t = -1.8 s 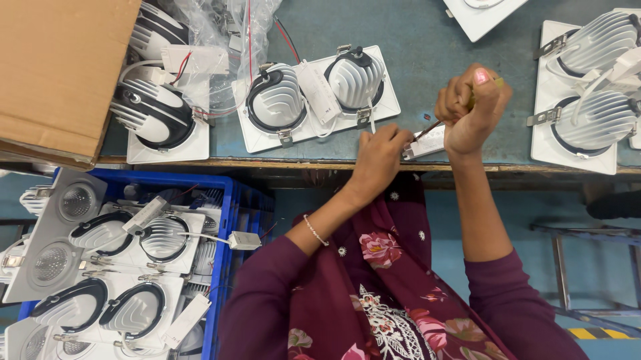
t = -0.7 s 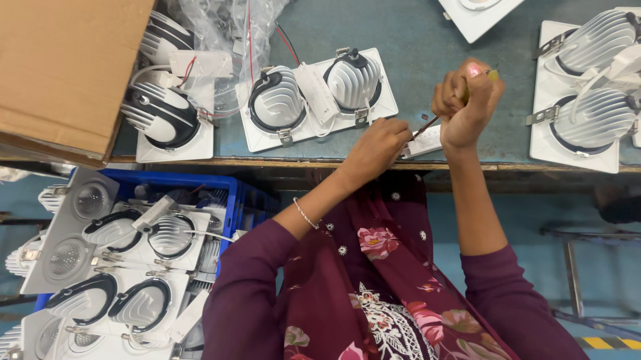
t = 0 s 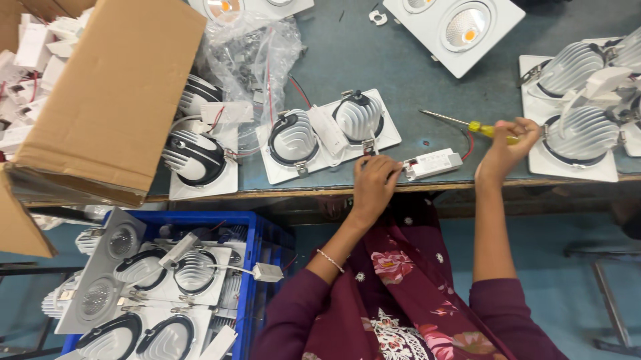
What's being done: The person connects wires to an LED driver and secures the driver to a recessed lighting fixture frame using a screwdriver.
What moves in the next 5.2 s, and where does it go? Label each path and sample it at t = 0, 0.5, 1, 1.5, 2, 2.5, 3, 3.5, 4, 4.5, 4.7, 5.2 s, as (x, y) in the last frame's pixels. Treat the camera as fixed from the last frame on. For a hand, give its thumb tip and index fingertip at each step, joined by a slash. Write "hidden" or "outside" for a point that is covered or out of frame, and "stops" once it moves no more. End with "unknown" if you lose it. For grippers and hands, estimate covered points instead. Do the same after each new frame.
yellow-handled screwdriver: (475, 126) (462, 121) stops
small grey terminal cover: hidden hidden hidden hidden (330, 34) (366, 44) (406, 217) (418, 196) (419, 175) stops
small grey terminal cover: hidden hidden hidden hidden hidden (368, 57) (347, 85) stops
left hand: (399, 171)/(398, 167) (355, 88)/(356, 79) (311, 55)/(305, 21) (313, 57)/(314, 55) (329, 31)/(329, 22) (367, 46)/(368, 35) (400, 203)/(396, 194) (406, 177)/(403, 171) (404, 172)/(402, 169) stops
right hand: (499, 123)/(517, 122) (476, 127)/(482, 126) (488, 124)/(489, 124) (483, 123)/(483, 123) (486, 121)/(485, 122) (490, 122)/(493, 112) (414, 226)/(410, 205) (417, 207)/(422, 194) (420, 180)/(420, 166) stops

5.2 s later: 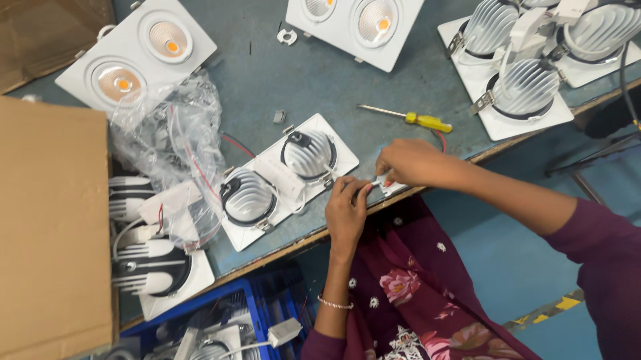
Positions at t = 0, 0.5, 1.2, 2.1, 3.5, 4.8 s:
white LED driver with red wires: (403, 178) (400, 175) (393, 196) (388, 184) (383, 182) (250, 178)
small grey terminal cover: (385, 180) (383, 178) (377, 182) (376, 176) (374, 171) hidden
left hand: (368, 186)/(365, 182) (368, 184)/(365, 179) (374, 194)/(366, 184) (373, 184)/(365, 174) (373, 178)/(363, 171) (265, 178)/(280, 174)
right hand: (390, 184)/(382, 174) (386, 183)/(381, 173) (386, 194)/(380, 173) (376, 183)/(371, 172) (372, 181)/(373, 165) (394, 121)/(397, 120)

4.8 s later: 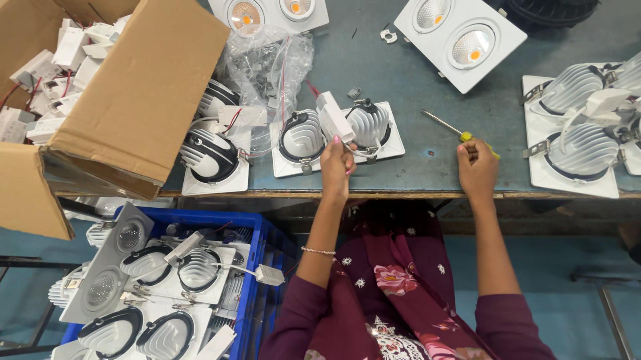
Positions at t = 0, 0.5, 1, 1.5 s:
white LED driver with red wires: (335, 117) (327, 118) (325, 122) (318, 130)
white twin recessed light fixture: (337, 139) (337, 139) (334, 144) (333, 156)
left hand: (335, 135)/(347, 140) (345, 140)/(328, 133) (339, 148)/(329, 143) (327, 159)/(320, 154)
right hand: (459, 146)/(462, 147) (456, 151)/(458, 151) (391, 134)/(403, 148) (389, 152)/(392, 178)

